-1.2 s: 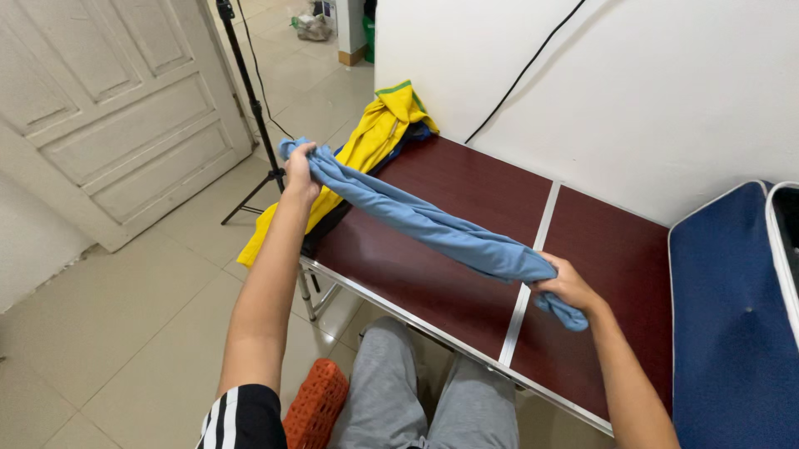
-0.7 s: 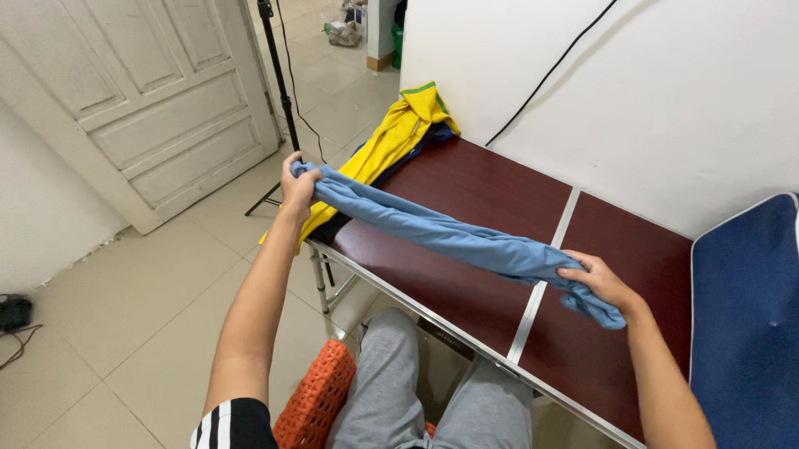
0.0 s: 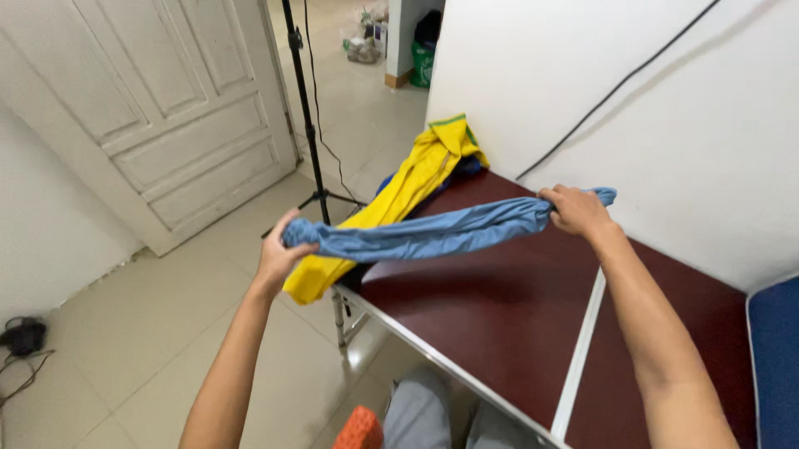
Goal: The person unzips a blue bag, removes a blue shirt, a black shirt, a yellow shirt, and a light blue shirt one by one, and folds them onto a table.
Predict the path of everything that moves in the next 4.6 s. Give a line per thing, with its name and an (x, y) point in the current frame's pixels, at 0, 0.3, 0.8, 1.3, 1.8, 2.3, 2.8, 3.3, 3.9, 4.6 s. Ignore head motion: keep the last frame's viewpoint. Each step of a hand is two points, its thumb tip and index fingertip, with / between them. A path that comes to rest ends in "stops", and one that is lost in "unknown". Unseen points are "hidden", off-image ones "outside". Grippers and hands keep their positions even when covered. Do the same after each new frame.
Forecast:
light blue shirt: (443, 232) (424, 212) (391, 189) stops
left hand: (314, 242)/(298, 210) (304, 255)/(293, 244) (298, 259)/(296, 249) (362, 235)/(342, 191) (381, 215)/(368, 196) stops
right hand: (555, 210)/(541, 192) (519, 174)/(501, 159) (453, 123)/(443, 122) (444, 144)/(430, 137) (431, 141)/(437, 129) (434, 148)/(440, 134) (432, 137)/(438, 124) (420, 155)/(430, 136) (420, 155)/(432, 135) (442, 197)/(455, 175)

